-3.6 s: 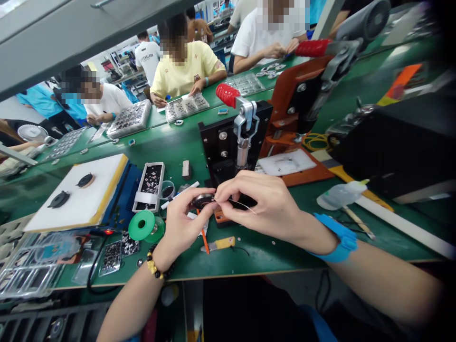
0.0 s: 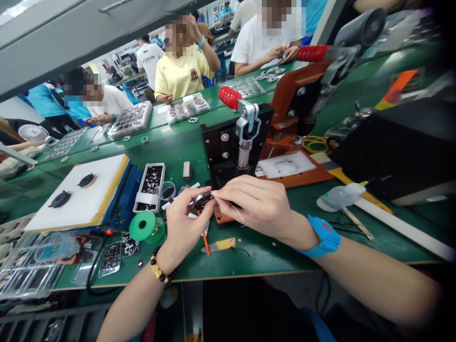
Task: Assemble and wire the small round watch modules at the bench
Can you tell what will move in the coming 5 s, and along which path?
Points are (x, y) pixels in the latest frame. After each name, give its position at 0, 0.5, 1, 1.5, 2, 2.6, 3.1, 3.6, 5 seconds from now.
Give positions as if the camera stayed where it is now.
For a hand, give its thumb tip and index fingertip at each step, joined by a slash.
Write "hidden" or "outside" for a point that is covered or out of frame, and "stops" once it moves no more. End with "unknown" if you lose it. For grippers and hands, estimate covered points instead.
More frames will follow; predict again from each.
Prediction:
round black watch case: (202, 199) (203, 199) (202, 200) (203, 200) (200, 196) (194, 202) (192, 203) (179, 199) (173, 295)
thin silver wire piece: (235, 210) (237, 210) (236, 208) (236, 205) (234, 201) (231, 203) (231, 211) (234, 210) (183, 269)
left hand: (212, 201)/(211, 189) (212, 201)/(211, 189) (215, 200)/(212, 189) (215, 201)/(213, 189) (212, 197)/(210, 189) (209, 197)/(208, 196) (207, 195)/(208, 200) (191, 188)/(193, 192) (188, 281)/(188, 274)

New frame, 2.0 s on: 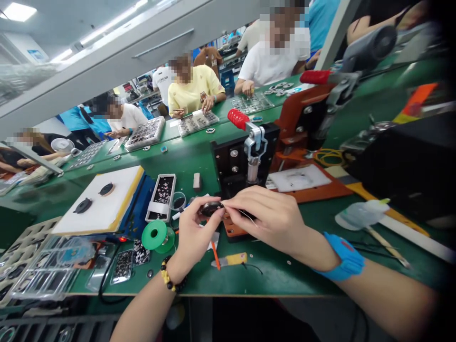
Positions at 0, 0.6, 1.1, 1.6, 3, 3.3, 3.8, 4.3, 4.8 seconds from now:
round black watch case: (211, 208) (205, 214) (203, 214) (191, 210) (183, 308) (180, 302) (187, 308) (194, 294) (197, 280)
thin silver wire piece: (244, 215) (241, 216) (241, 225) (244, 223) (195, 280) (199, 285) (206, 293) (217, 279) (227, 267)
left hand: (223, 210)/(220, 201) (220, 209)/(219, 208) (217, 207)/(218, 212) (202, 200)/(204, 204) (199, 295)/(198, 288) (198, 285)/(196, 269) (200, 289)/(199, 298) (203, 273)/(207, 284) (198, 259)/(205, 270)
right hand: (230, 206)/(226, 207) (229, 209)/(224, 206) (230, 210)/(224, 210) (231, 217)/(222, 217) (205, 277)/(209, 280) (203, 294)/(216, 309) (208, 288)/(221, 301) (203, 276)/(209, 278) (212, 264)/(212, 270)

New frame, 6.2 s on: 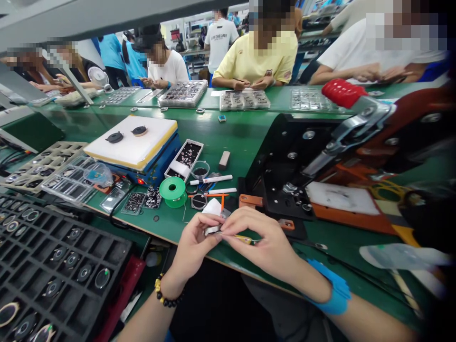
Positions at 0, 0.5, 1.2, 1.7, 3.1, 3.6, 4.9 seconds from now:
thin silver wire piece: (241, 237) (243, 233) (244, 232) (239, 226) (240, 219) stops
right hand: (226, 233)/(227, 238) (230, 229)/(230, 226) (231, 231)/(230, 229) (224, 228)/(228, 230) (222, 225)/(235, 226) stops

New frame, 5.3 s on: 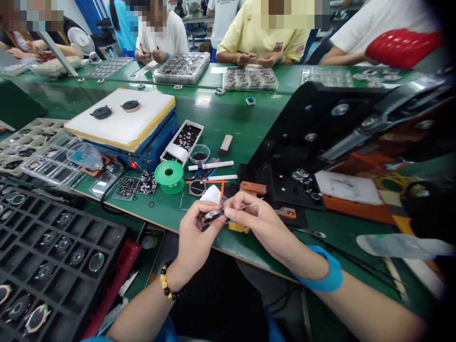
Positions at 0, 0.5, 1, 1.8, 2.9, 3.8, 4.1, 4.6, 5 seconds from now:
thin silver wire piece: (245, 206) (244, 207) (243, 208) (241, 209) hidden hidden (245, 209) (233, 222) (244, 224)
right hand: (225, 211)/(239, 214) (224, 211)/(239, 213) (223, 211)/(238, 214) (224, 212)/(238, 213) (225, 210)/(240, 214) (227, 209)/(242, 213) (228, 209)/(241, 213) (232, 206)/(218, 203) (230, 213)/(223, 205)

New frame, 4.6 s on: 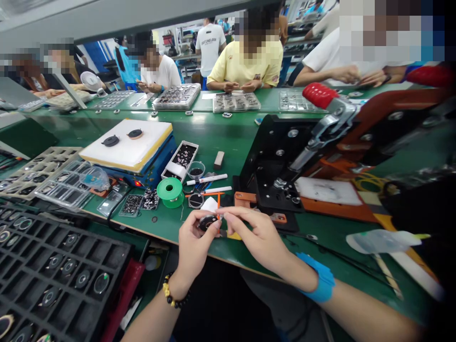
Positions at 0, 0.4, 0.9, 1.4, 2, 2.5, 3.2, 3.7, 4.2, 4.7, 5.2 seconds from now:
round black watch case: (207, 222) (209, 224) (210, 226) (210, 224) (210, 224) (206, 222) (198, 221) (200, 220) (202, 222) (197, 220) (205, 218)
thin silver wire piece: (228, 229) (237, 229) (228, 240) (231, 237) (242, 233) (232, 228) (220, 223) (233, 214) (230, 215) (230, 219) (235, 225)
left hand: (222, 220)/(215, 218) (220, 223)/(217, 220) (221, 225)/(218, 221) (221, 223)/(218, 220) (222, 223)/(218, 220) (218, 222)/(216, 217) (217, 222)/(205, 219) (219, 220)/(207, 218) (219, 218)/(208, 220) (215, 217)/(206, 216) (214, 220)/(213, 217)
right hand: (226, 215)/(214, 213) (225, 221)/(217, 214) (228, 224)/(217, 224) (227, 223)/(219, 222) (232, 217)/(229, 216) (237, 208)/(222, 205) (226, 208)/(206, 215) (215, 217)/(220, 227) (220, 216)/(221, 224) (222, 217)/(220, 222) (222, 221)/(220, 226)

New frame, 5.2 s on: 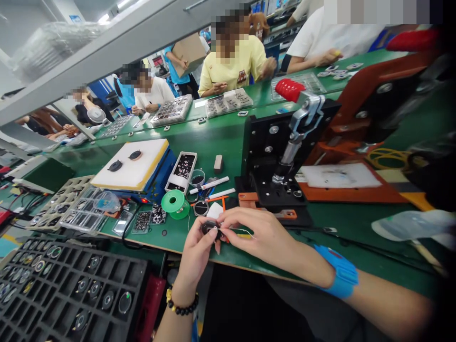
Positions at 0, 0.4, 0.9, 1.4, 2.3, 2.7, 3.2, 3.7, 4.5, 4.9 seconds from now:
thin silver wire piece: (238, 230) (241, 228) (241, 228) (239, 229) (239, 231) (242, 235) (244, 246) stops
right hand: (225, 228)/(224, 233) (227, 228)/(226, 232) (228, 227)/(226, 231) (228, 227)/(226, 234) (229, 229)/(227, 233) (229, 229)/(226, 232) (229, 229)/(228, 236) (231, 229)/(231, 237) stops

